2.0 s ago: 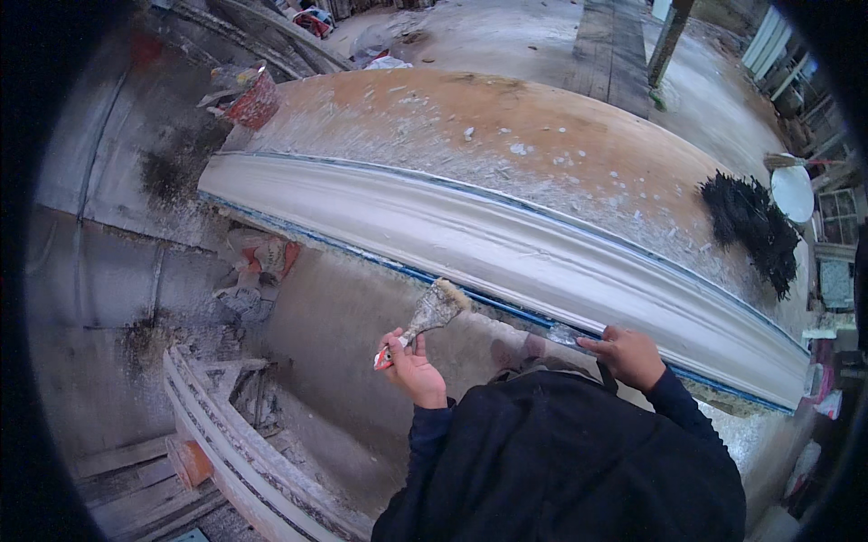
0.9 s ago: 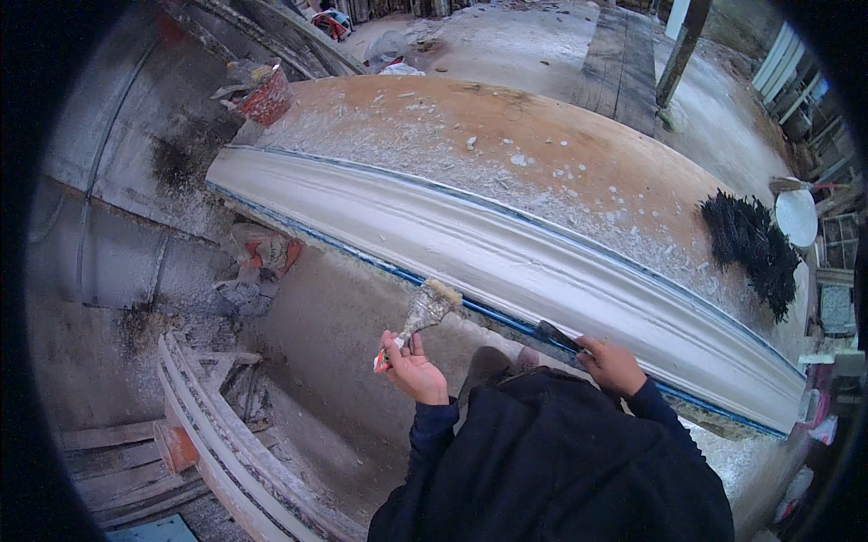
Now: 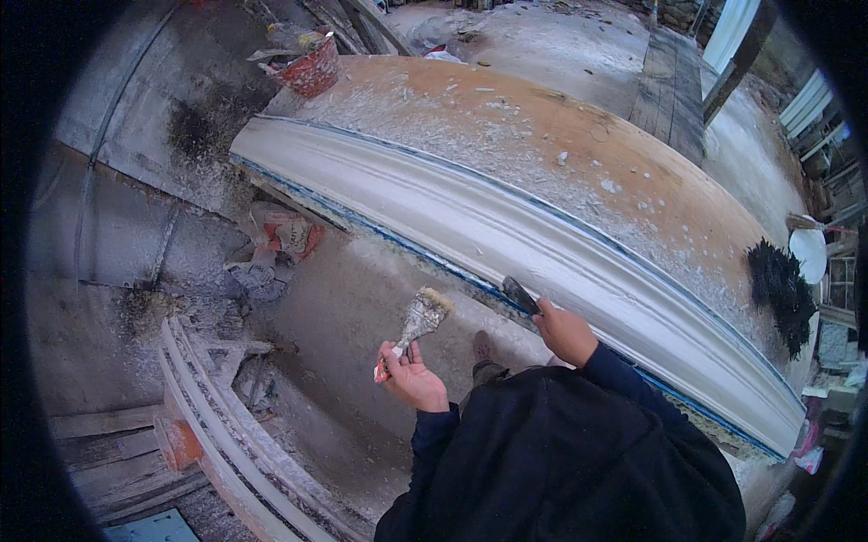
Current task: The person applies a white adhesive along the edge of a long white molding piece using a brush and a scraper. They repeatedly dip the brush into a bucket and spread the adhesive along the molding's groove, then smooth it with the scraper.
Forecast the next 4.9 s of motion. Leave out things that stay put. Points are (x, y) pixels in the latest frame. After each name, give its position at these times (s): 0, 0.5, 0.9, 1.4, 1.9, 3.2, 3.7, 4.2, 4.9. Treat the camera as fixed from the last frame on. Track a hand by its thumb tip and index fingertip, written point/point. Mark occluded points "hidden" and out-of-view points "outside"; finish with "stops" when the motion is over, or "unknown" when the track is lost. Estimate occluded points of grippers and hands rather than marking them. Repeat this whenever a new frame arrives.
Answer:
plaster-crusted paintbrush with red and white handle: (418, 325) (413, 314) (458, 311) (446, 322) (398, 330) (384, 298) (389, 302) (399, 299) (404, 298)
metal scraper with dark blade: (523, 299) (482, 273) (615, 359) (589, 351) (474, 283) (488, 285) (456, 271) (431, 257) (508, 301)
left hand: (384, 352)/(383, 343) (375, 338)/(377, 328) (415, 329)/(415, 318) (411, 341)/(410, 331) (364, 353)/(366, 346) (346, 316)/(352, 311) (353, 321)/(359, 316) (359, 312)/(363, 303) (360, 310)/(368, 302)
right hand: (535, 320)/(542, 310) (499, 293)/(502, 281) (626, 376)/(620, 357) (607, 371)/(597, 351) (501, 296)/(487, 285) (508, 297)/(496, 287) (478, 285)/(467, 272) (456, 271)/(445, 259) (531, 319)/(519, 304)

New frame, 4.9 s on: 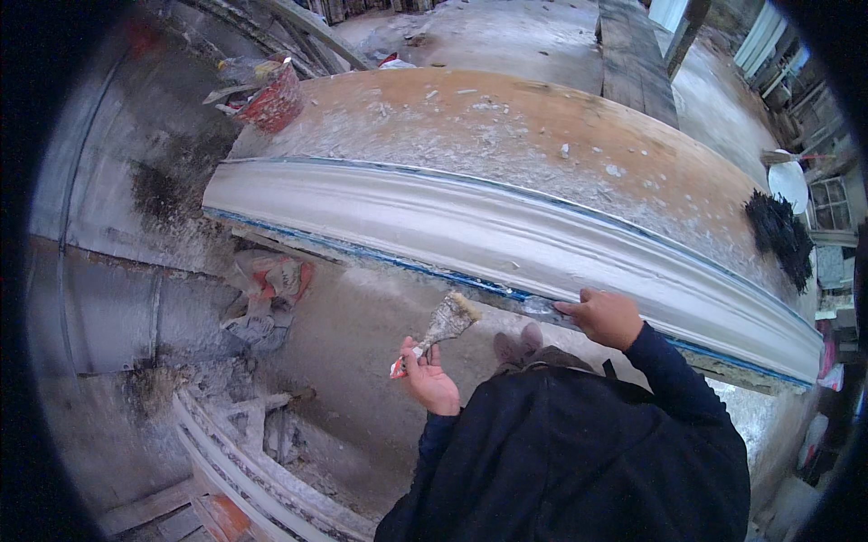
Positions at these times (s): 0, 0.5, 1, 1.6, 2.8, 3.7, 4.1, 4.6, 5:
plaster-crusted paintbrush with red and white handle: (442, 328) (425, 340) (618, 322) (499, 313) (622, 334) (546, 336) (529, 370) (669, 334) (641, 335)
metal scraper with dark blade: (551, 308) (449, 274) (679, 273) (712, 325) (729, 334) (692, 342) (595, 310) (704, 293) (729, 332)
left hand: (401, 352)/(404, 340) (390, 365)/(392, 354) (610, 328)/(604, 321) (506, 328)/(504, 328) (617, 346)/(617, 346) (543, 351)/(542, 352) (529, 386)/(523, 389) (661, 345)/(659, 341) (630, 347)/(634, 343)
right hand: (577, 321)/(561, 308) (472, 284)/(462, 275) (684, 297)/(678, 278) (716, 344)/(715, 326) (728, 354)/(729, 337) (704, 353)/(701, 343) (609, 326)/(610, 318) (709, 314)/(706, 304) (730, 351)/(727, 343)

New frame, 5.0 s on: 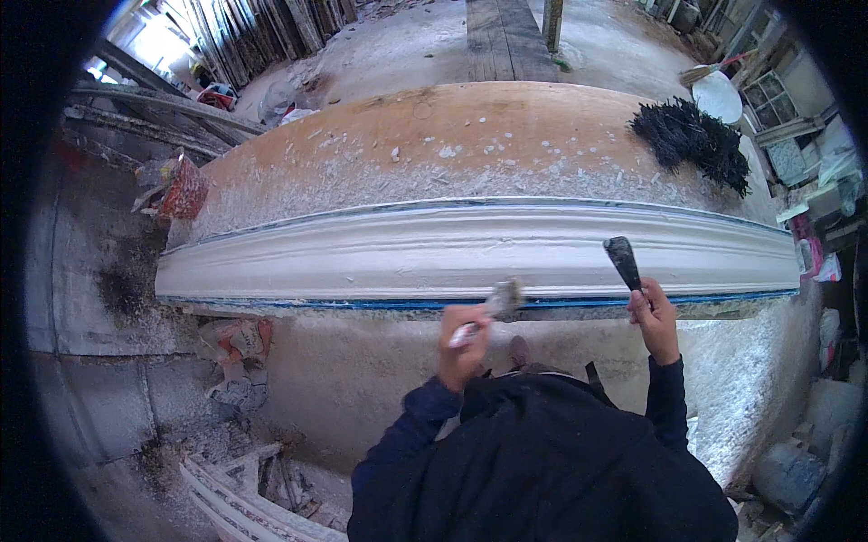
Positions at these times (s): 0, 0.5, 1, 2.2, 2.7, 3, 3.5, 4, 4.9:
plaster-crusted paintbrush with red and white handle: (491, 309) (432, 314) (389, 321) (426, 308) (223, 333) (248, 335) (267, 346) (276, 335) (331, 320)
metal scraper with dark blade: (628, 271) (602, 271) (634, 271) (500, 252) (429, 300) (370, 299) (309, 295) (405, 310) (336, 260)
left hand: (484, 324)/(482, 319) (433, 327)/(431, 326) (392, 328)/(388, 325) (412, 315)/(406, 314) (223, 338)/(220, 341) (246, 342)/(242, 346) (266, 354)/(262, 358) (273, 346)/(269, 350) (326, 330)/(320, 332)
right hand: (634, 292)/(632, 283) (613, 290)/(611, 280) (644, 290)/(641, 281) (515, 273)/(516, 265) (443, 309)/(445, 298) (379, 308)/(385, 297) (323, 302)/(323, 291) (429, 312)/(410, 308) (352, 271)/(343, 258)

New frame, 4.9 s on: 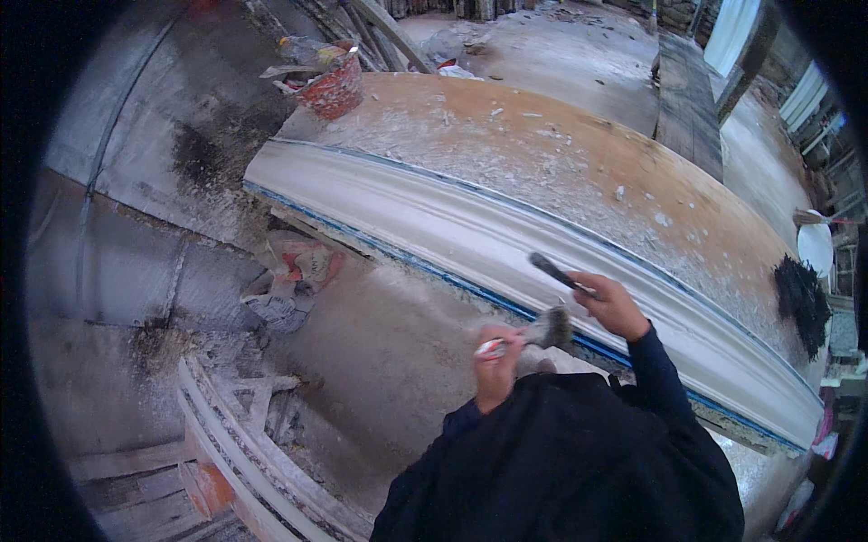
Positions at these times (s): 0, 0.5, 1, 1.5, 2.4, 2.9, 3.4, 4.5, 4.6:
plaster-crusted paintbrush with red and white handle: (529, 335) (365, 275) (428, 340) (409, 323) (379, 254) (408, 265) (354, 288) (370, 295) (370, 295)
metal scraper with dark blade: (559, 275) (588, 311) (509, 297) (405, 246) (552, 286) (528, 318) (465, 288) (468, 298) (459, 293)
left hand: (515, 341)/(510, 341) (375, 282)/(371, 283) (424, 350)/(416, 354) (407, 336)/(401, 338) (372, 260)/(370, 261) (395, 276)/(388, 275) (336, 297)/(331, 298) (353, 304)/(346, 306) (354, 303)/(347, 305)
right hand: (574, 297)/(565, 277) (600, 333)/(595, 313) (526, 316)/(514, 287) (424, 265)/(410, 239) (551, 311)/(563, 281) (550, 335)/(536, 323) (489, 303)/(473, 288) (495, 315)/(479, 300) (482, 311)/(467, 296)

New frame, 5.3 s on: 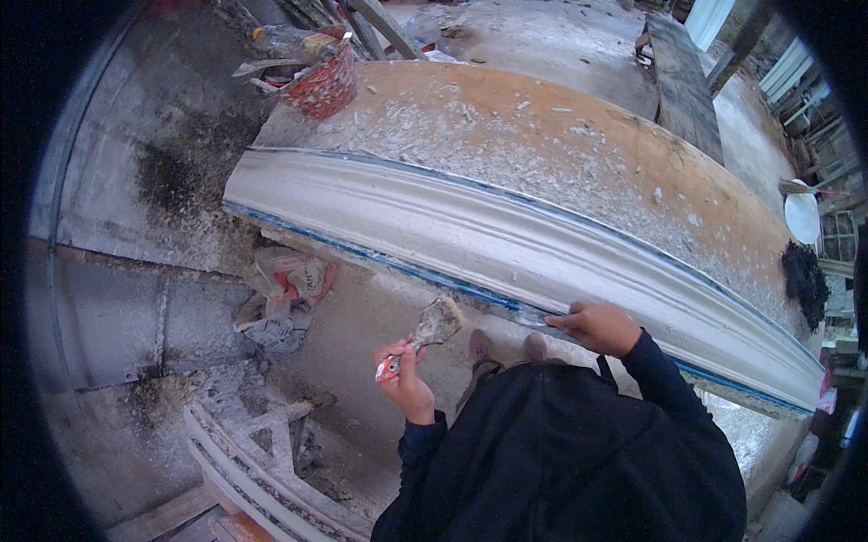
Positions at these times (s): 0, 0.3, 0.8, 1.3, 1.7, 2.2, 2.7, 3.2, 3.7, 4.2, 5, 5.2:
plaster-crusted paintbrush with red and white handle: (425, 335) (421, 339) (574, 322) (411, 288) (577, 326) (517, 304) (408, 289) (590, 329) (346, 299) (329, 281) (458, 280) (411, 275)
metal scraper with dark blade: (540, 320) (472, 291) (615, 269) (633, 285) (652, 288) (664, 299) (663, 291) (640, 280) (557, 318) (446, 286) (541, 256) (546, 252)
left hand: (408, 346)/(400, 349) (405, 352)/(396, 354) (561, 320)/(558, 320) (406, 295)/(404, 296) (567, 328)/(566, 324) (503, 320)/(500, 319) (415, 299)/(414, 298) (582, 329)/(576, 324) (344, 307)/(336, 313) (323, 290)/(315, 291) (448, 283)/(441, 278) (401, 286)/(397, 283)
right hand: (567, 333)/(550, 322) (499, 306)/(479, 296) (625, 287)/(620, 270) (641, 307)/(638, 289) (657, 312)/(655, 295) (667, 322)/(667, 304) (669, 314)/(666, 297) (650, 304)/(646, 286) (577, 329)/(563, 315) (467, 302)/(456, 290) (552, 275)/(549, 261) (558, 274)/(556, 259)

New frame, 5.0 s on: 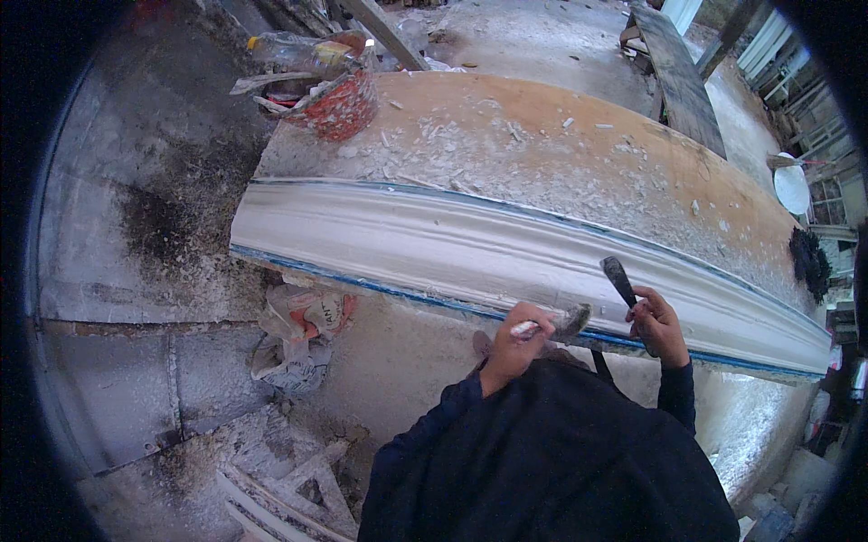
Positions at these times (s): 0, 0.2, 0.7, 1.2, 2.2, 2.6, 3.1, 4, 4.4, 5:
plaster-crusted paintbrush with red and white handle: (556, 324) (496, 321) (466, 310) (332, 326) (424, 347) (402, 365) (536, 335) (532, 328) (347, 350) (389, 377)
metal scraper with dark blade: (623, 287) (626, 283) (605, 288) (604, 292) (573, 336) (481, 311) (576, 261) (606, 295) (577, 334) (527, 321)
left hand: (545, 328)/(539, 323) (487, 333)/(484, 331) (455, 323)/(450, 324) (338, 333)/(335, 335) (411, 365)/(398, 367) (390, 383)/(380, 385) (526, 340)/(520, 338) (520, 333)/(516, 331) (343, 359)/(340, 363) (383, 389)/(378, 392)
right hand: (636, 306)/(629, 292) (640, 304)/(634, 288) (623, 310)/(615, 292) (622, 316)/(614, 300) (598, 344)/(582, 338) (506, 322)/(490, 316) (595, 278)/(579, 261) (622, 315)/(611, 296) (599, 348)/(583, 333) (557, 331)/(534, 325)

